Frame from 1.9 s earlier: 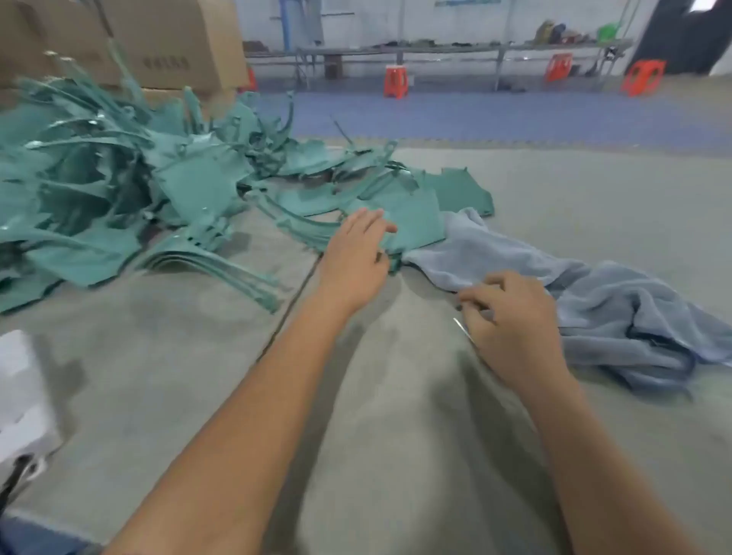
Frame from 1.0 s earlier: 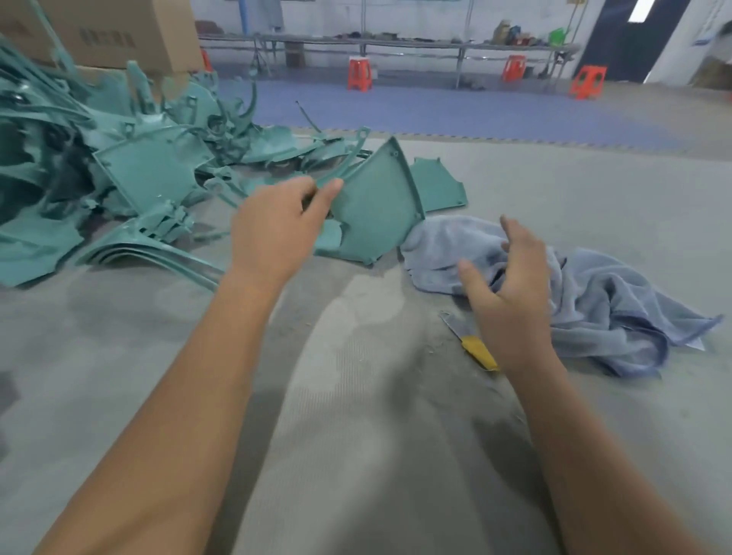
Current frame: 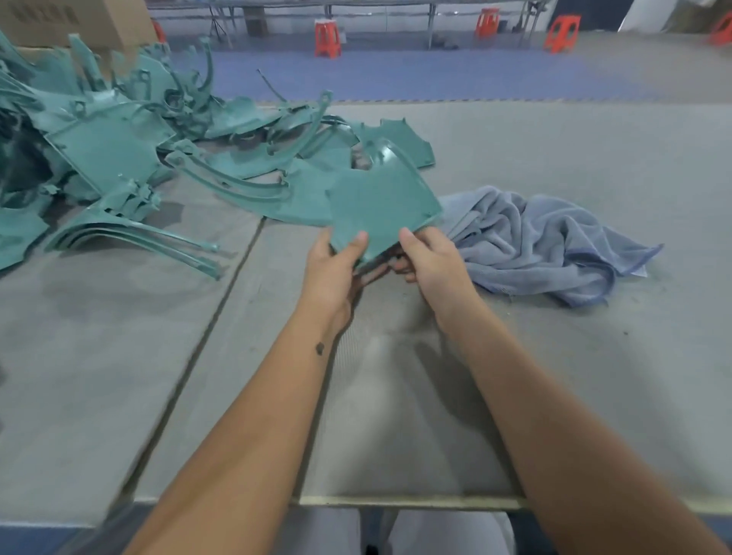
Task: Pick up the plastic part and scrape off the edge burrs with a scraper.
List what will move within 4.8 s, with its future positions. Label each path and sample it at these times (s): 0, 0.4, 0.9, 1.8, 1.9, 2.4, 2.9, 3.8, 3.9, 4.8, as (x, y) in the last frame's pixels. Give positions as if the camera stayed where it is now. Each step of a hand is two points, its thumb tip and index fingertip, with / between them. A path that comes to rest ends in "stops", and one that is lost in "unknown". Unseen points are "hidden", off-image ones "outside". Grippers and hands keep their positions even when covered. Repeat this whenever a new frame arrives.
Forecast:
green plastic panel with curved arm: (383, 201) (359, 210) (353, 204) (360, 205) stops
yellow-handled scraper knife: hidden hidden (459, 267) (393, 243) (376, 250) (353, 266) (355, 263) (364, 257) (365, 256) (372, 252)
left hand: (365, 240)/(363, 222) (324, 231)/(327, 221) (322, 231)/(324, 222) (327, 229)/(337, 216) (331, 232)/(342, 222) (333, 233)/(344, 229) (332, 237)/(346, 233) (335, 240)/(347, 234) stops
right hand: (401, 232)/(394, 238) (434, 231)/(430, 216) (464, 273)/(481, 277) (390, 231)/(371, 247) (371, 245)/(364, 258) (356, 255)/(358, 282) (358, 255)/(355, 278) (368, 252)/(365, 273) (368, 251)/(367, 272) (377, 244)/(369, 263)

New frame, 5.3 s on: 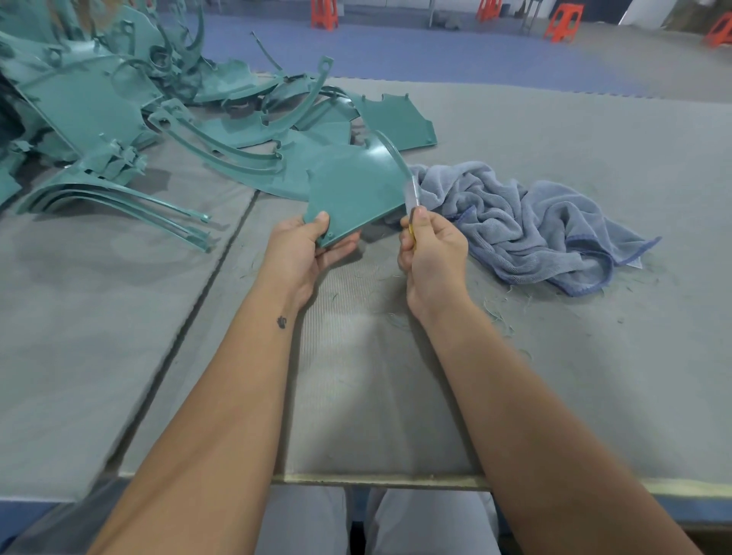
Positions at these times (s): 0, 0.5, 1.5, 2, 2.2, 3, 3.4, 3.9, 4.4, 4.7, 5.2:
green plastic panel with curved arm: (358, 189) (362, 191) (355, 185) (356, 184) (356, 183) (362, 176) (359, 177) (353, 170) (354, 176) (323, 156) (338, 171)
yellow-handled scraper knife: (412, 213) (445, 213) (416, 210) (406, 209) (402, 209) (424, 215) (411, 219) (398, 225) (414, 213) (378, 241) (389, 228)
left hand: (325, 217)/(337, 215) (319, 206)/(331, 193) (330, 211)/(334, 203) (331, 212)/(338, 205) (330, 212)/(337, 205) (335, 207)/(334, 184) (333, 209)/(329, 183) (331, 209)/(326, 183) (350, 226)/(340, 188) (341, 212)/(322, 174) (343, 223)/(336, 189)
right hand: (420, 211)/(408, 223) (454, 201)/(422, 221) (421, 219)/(412, 230) (411, 220)/(401, 228) (407, 222)/(399, 231) (434, 213)/(423, 226) (414, 221)/(412, 243) (401, 227)/(397, 247) (422, 200)/(396, 233) (381, 241)/(383, 251) (395, 229)/(394, 242)

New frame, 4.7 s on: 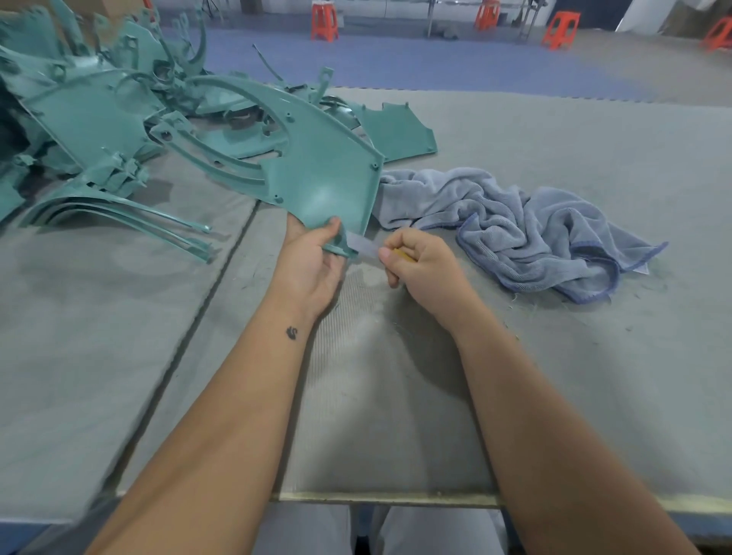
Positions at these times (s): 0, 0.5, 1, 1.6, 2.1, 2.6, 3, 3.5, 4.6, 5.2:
green plastic panel with curved arm: (324, 166) (338, 181) (356, 194) (362, 209) (363, 201) (350, 186) (361, 217) (340, 204) (350, 206) (355, 209)
yellow-handled scraper knife: (380, 251) (391, 238) (404, 222) (459, 211) (405, 228) (455, 210) (470, 219) (430, 219) (376, 234) (373, 235)
left hand: (342, 222)/(322, 184) (344, 232)/(337, 199) (352, 243)/(354, 209) (346, 244)/(349, 215) (361, 232)/(356, 210) (339, 211)/(324, 199) (324, 223)/(310, 214) (326, 211)/(333, 202) (348, 225)/(355, 220) (350, 228)/(358, 225)
right hand: (382, 251)/(385, 261) (397, 238)/(396, 252) (412, 227)/(406, 238) (430, 213)/(453, 232) (368, 240)/(390, 232) (428, 205)/(433, 209) (457, 207)/(451, 178) (404, 220)/(391, 193) (379, 237)/(383, 258) (378, 238)/(380, 257)

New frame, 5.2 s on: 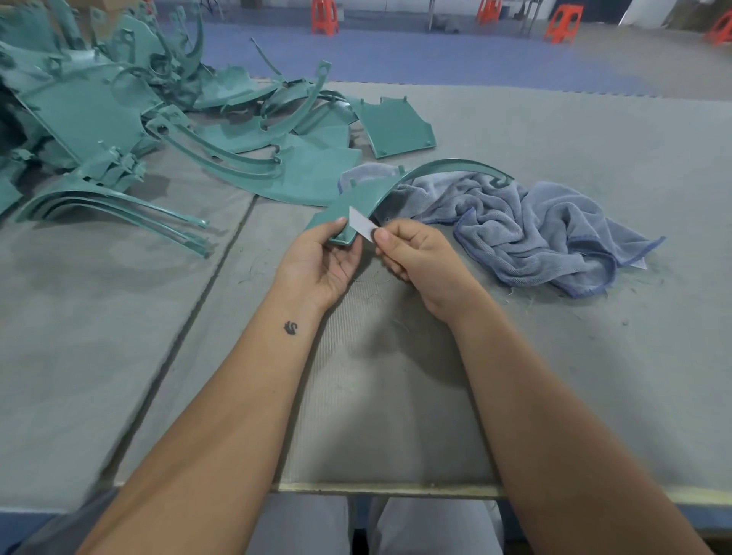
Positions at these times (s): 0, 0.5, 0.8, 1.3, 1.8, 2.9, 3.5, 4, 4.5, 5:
green plastic panel with curved arm: (352, 204) (350, 204) (349, 208) (351, 207) (349, 213) (333, 206) (336, 212) (331, 212) stops
yellow-handled scraper knife: (369, 230) (363, 237) (386, 217) (414, 212) (413, 211) (440, 206) (411, 213) (396, 226) (383, 225) (372, 246)
left hand: (347, 222)/(355, 220) (350, 224)/(357, 218) (347, 225)/(355, 217) (345, 225)/(353, 218) (343, 227)/(351, 217) (328, 213)/(330, 207) (342, 224)/(335, 210) (338, 224)/(332, 211) (324, 224)/(329, 211) (323, 224)/(332, 210)
right hand: (375, 233)/(377, 252) (370, 239)/(374, 257) (391, 222)/(391, 241) (413, 209)/(410, 228) (414, 211)/(413, 231) (447, 202)/(425, 216) (414, 207)/(404, 226) (398, 221)/(396, 241) (388, 228)/(387, 250) (377, 240)/(380, 262)

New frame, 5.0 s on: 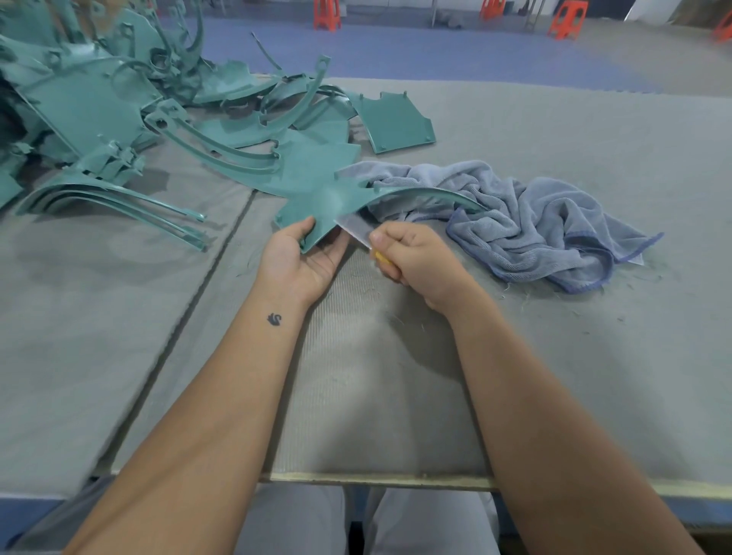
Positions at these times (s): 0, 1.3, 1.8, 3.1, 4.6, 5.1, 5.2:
green plastic panel with curved arm: (327, 204) (377, 146) (368, 147) (387, 130) (364, 138) (384, 131) (382, 131)
yellow-handled scraper knife: (368, 240) (423, 216) (410, 212) (351, 231) (345, 220) (351, 228) (351, 227)
left hand: (320, 218)/(329, 204) (347, 203)/(360, 205) (390, 252)/(391, 249) (382, 237)/(386, 214) (369, 230)/(377, 213) (379, 231)/(382, 211) (381, 230)/(383, 211)
right hand: (374, 234)/(377, 256) (426, 207)/(407, 220) (413, 202)/(398, 217) (368, 235)/(379, 255) (364, 231)/(368, 249) (371, 233)/(372, 250) (373, 232)/(371, 248)

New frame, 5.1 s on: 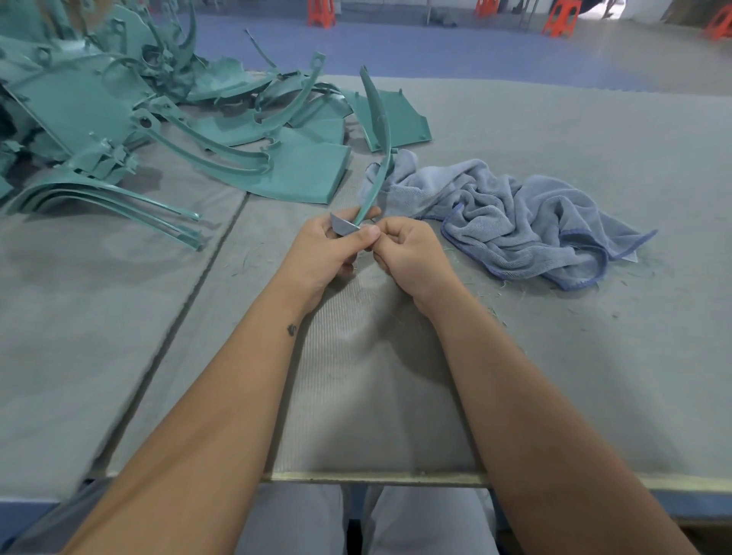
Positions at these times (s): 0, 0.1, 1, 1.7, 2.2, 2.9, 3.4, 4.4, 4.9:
green plastic panel with curved arm: (380, 128) (378, 128) (383, 166) (389, 141) (380, 136) (391, 129) (395, 128) (416, 144) (404, 132)
yellow-handled scraper knife: (347, 227) (347, 225) (371, 209) (370, 212) (372, 207) (358, 218) (364, 213) (397, 211) (361, 216)
left hand: (375, 230)/(378, 209) (377, 228)/(379, 209) (353, 225)/(364, 234) (365, 233)/(368, 217) (365, 226)/(372, 221) (377, 224)/(380, 222) (379, 217)/(377, 229) (356, 237)/(363, 219) (376, 230)/(375, 224)
right hand: (367, 231)/(368, 248) (368, 230)/(367, 247) (378, 217)/(376, 229) (375, 220)/(375, 230) (379, 215)/(376, 229) (374, 220)/(374, 240) (381, 216)/(379, 235) (403, 205)/(395, 219) (375, 221)/(371, 237)

